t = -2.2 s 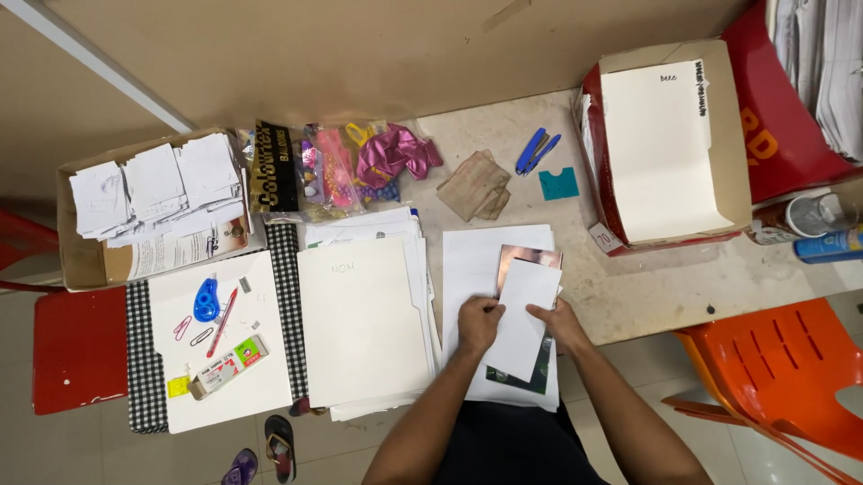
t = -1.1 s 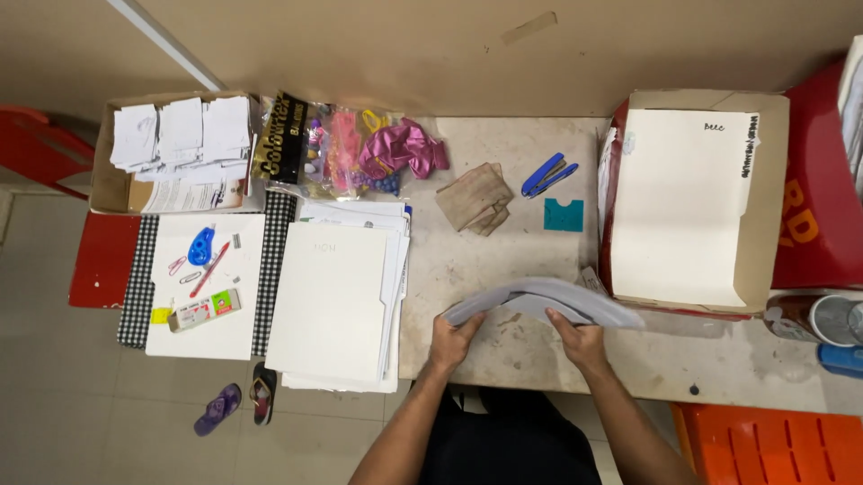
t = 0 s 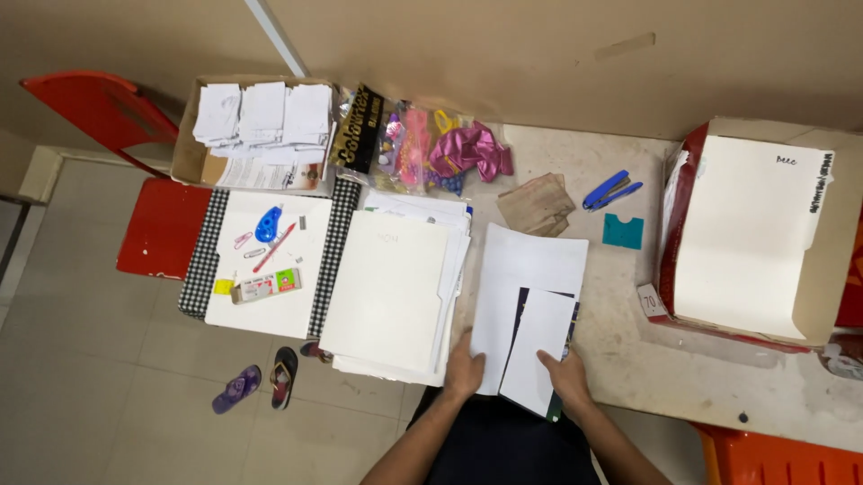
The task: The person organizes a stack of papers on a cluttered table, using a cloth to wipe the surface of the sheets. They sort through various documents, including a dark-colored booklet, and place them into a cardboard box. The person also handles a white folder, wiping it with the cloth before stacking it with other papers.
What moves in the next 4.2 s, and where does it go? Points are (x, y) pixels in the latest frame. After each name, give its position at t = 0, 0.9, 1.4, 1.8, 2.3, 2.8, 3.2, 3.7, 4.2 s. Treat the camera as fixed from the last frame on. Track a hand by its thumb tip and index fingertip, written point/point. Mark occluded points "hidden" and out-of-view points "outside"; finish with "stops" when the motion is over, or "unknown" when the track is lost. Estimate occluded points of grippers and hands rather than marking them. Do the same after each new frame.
stack of white papers with booklet and envelope: (527, 318) (407, 285) (403, 253) stops
cream folder with black lettering on tab: (748, 234) (748, 234) (748, 234) (748, 234) (748, 234) (748, 234) (757, 241) (782, 236) (779, 211)
left hand: (481, 354)/(472, 329) (360, 311)/(343, 287) (539, 315)/(539, 310) (791, 365)/(797, 359) (774, 361)/(798, 342) (775, 355)/(801, 337) (777, 358)/(792, 340) (813, 302)/(805, 300) (769, 214)/(771, 207)
right hand: (541, 352)/(544, 349) (459, 346)/(480, 325) (616, 355)/(613, 349) (812, 401)/(827, 391) (813, 379)/(825, 367) (810, 375)/(820, 362) (807, 375)/(820, 360) (810, 370)/(837, 348) outside/(818, 346)

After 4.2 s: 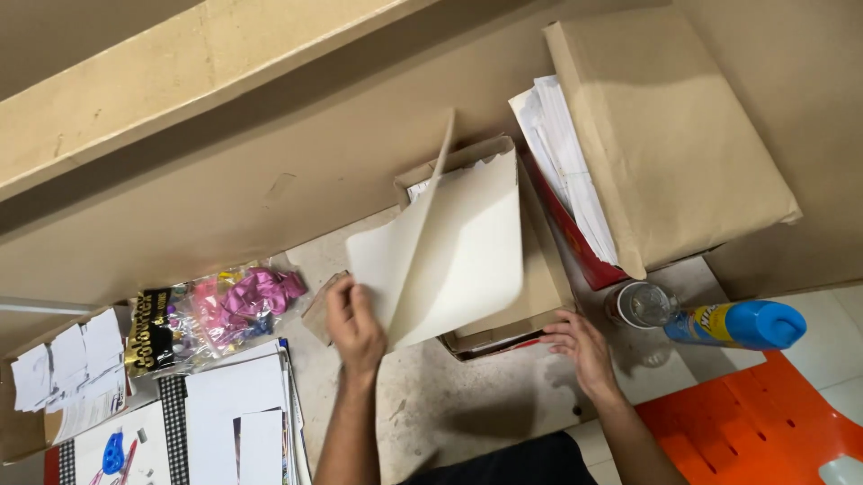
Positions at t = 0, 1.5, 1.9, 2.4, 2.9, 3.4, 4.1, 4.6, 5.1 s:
cream folder with black lettering on tab: (438, 242) (350, 381) (355, 399) (344, 396) (321, 416) (332, 398) (386, 392) (385, 392) (400, 387)
left hand: (358, 291)/(361, 282) (218, 460)/(214, 454) (263, 461)/(266, 445) (239, 468)/(241, 456) (230, 480)/(233, 468) (257, 469)/(259, 460) (363, 454)/(335, 428) (369, 435)/(327, 407) (357, 435)/(326, 409)
right hand: (576, 317)/(558, 311) (467, 403)/(463, 376) (442, 370)/(437, 358) (447, 363)/(448, 359) (418, 376)/(417, 363) (413, 390)/(429, 352) (440, 390)/(451, 373) (435, 397)/(448, 380) (424, 393)/(430, 382)

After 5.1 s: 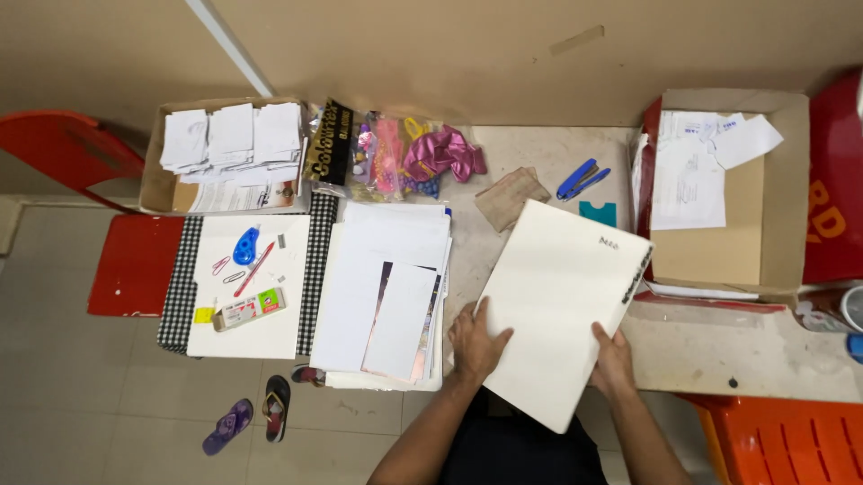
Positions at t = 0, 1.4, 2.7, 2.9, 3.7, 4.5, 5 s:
brown wiping cloth: (510, 197) (547, 166) (537, 256) (529, 233) (591, 222) (540, 227) (532, 245)
left hand: (511, 337)/(481, 301) (523, 192)/(522, 176) (542, 290)/(530, 260) (540, 269)/(523, 241) (591, 258)/(580, 232) (543, 257)/(522, 236) (535, 272)/(514, 250)
right hand: (596, 325)/(593, 317) (560, 332)/(583, 301) (568, 348)/(577, 295) (570, 352)/(576, 298) (592, 345)/(586, 295) (596, 343)/(580, 293) (586, 350)/(576, 286)

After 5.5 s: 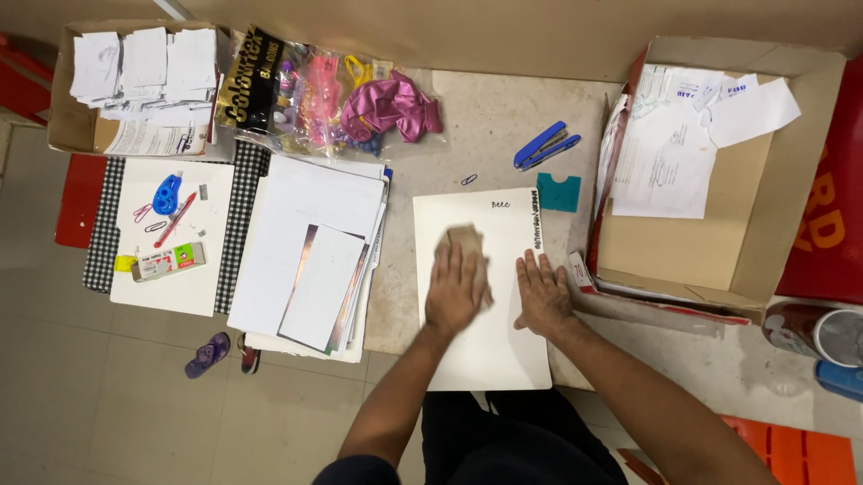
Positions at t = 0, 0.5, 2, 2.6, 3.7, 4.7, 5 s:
cream folder with black lettering on tab: (483, 290) (483, 290) (483, 290) (475, 288) (468, 265) (468, 265) (433, 252)
brown wiping cloth: (464, 255) (455, 264) (484, 244) (424, 246) (479, 305) (434, 361) (395, 370)
left hand: (485, 280)/(469, 248) (476, 292)/(460, 260) (508, 270)/(496, 239) (449, 269)/(432, 242) (503, 338)/(500, 300) (438, 352)/(401, 329) (389, 350)/(367, 330)
right hand: (516, 329)/(521, 258) (514, 330)/(521, 259) (501, 278)/(521, 234) (501, 330)/(495, 276) (478, 277)/(499, 249) (481, 294)/(503, 258) (469, 293)/(482, 264)

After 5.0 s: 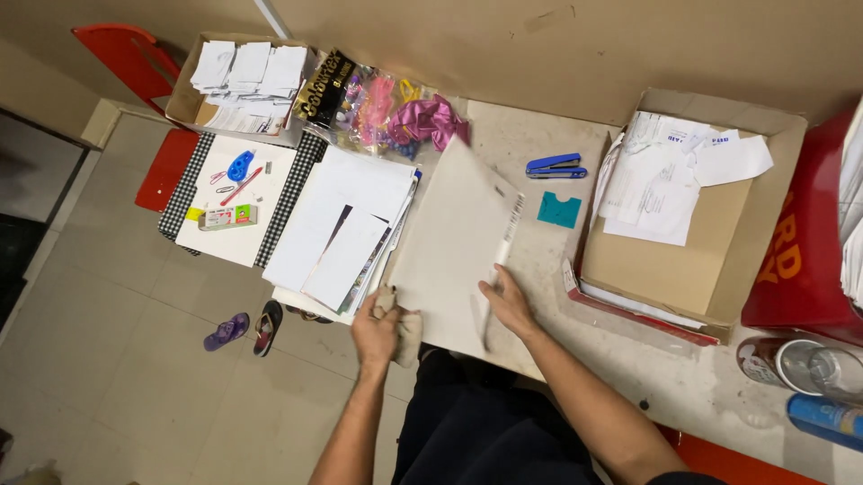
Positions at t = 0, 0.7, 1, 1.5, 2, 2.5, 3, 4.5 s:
cream folder with black lettering on tab: (454, 249) (494, 276) (490, 268) (468, 243) stops
brown wiping cloth: (403, 333) (500, 357) (490, 346) (468, 279) (461, 288) (473, 225) (465, 237) (544, 231)
dark blue paper clip: (493, 178) (493, 178) (493, 178) (515, 268) (508, 180) (502, 105) stops
left hand: (402, 312)/(386, 294) (497, 358)/(497, 344) (487, 360)/(494, 335) (471, 308)/(468, 266) (475, 308)/(466, 272) (481, 236)/(469, 206) (472, 250)/(464, 219) (547, 251)/(546, 220)
right hand: (480, 283)/(497, 264) (535, 282)/(557, 261) (528, 284)/(555, 248) (518, 279)/(519, 273) (528, 181)/(544, 174) (509, 278)/(536, 228) (507, 276)/(535, 227) (509, 263)/(549, 230)

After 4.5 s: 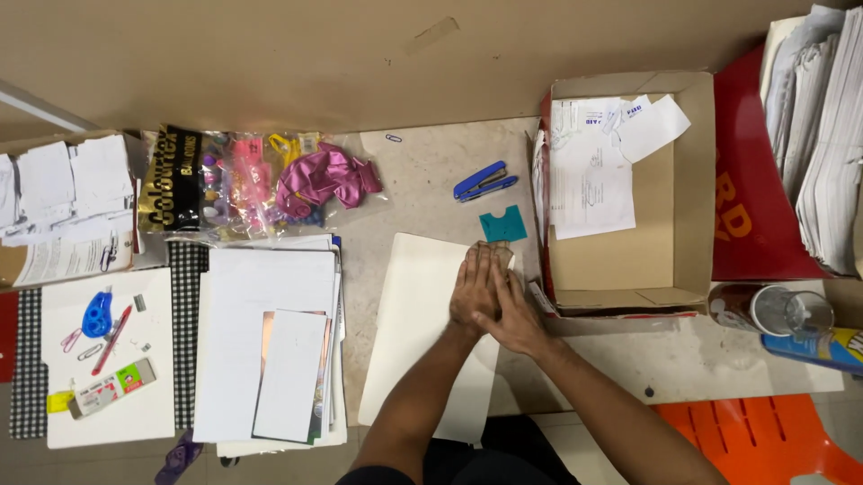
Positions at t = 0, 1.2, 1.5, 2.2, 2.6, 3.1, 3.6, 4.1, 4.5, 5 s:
cream folder with black lettering on tab: (434, 337) (434, 337) (434, 337) (434, 337) (434, 337) (434, 337) (428, 333) (473, 343) (613, 406) (336, 359)
brown wiping cloth: (491, 264) (431, 340) (486, 357) (396, 349) (398, 373) (396, 385) (428, 386) (417, 363) (437, 470) (437, 470)
left hand: (502, 283)/(489, 252) (453, 348)/(431, 316) (500, 352)/(474, 320) (421, 352)/(393, 326) (420, 376)/(391, 351) (422, 386)/(391, 363) (447, 387)/(418, 364) (429, 361)/(401, 336) (542, 431)/(518, 356) (323, 397)/(304, 368)
right hand: (471, 316)/(496, 262) (494, 315)/(495, 282) (498, 298)/(500, 278) (472, 346)/(469, 285) (470, 345)/(468, 283) (469, 345)/(466, 282) (488, 296)/(498, 281) (474, 334)/(470, 323) (532, 339)/(531, 304) (464, 331)/(476, 291)

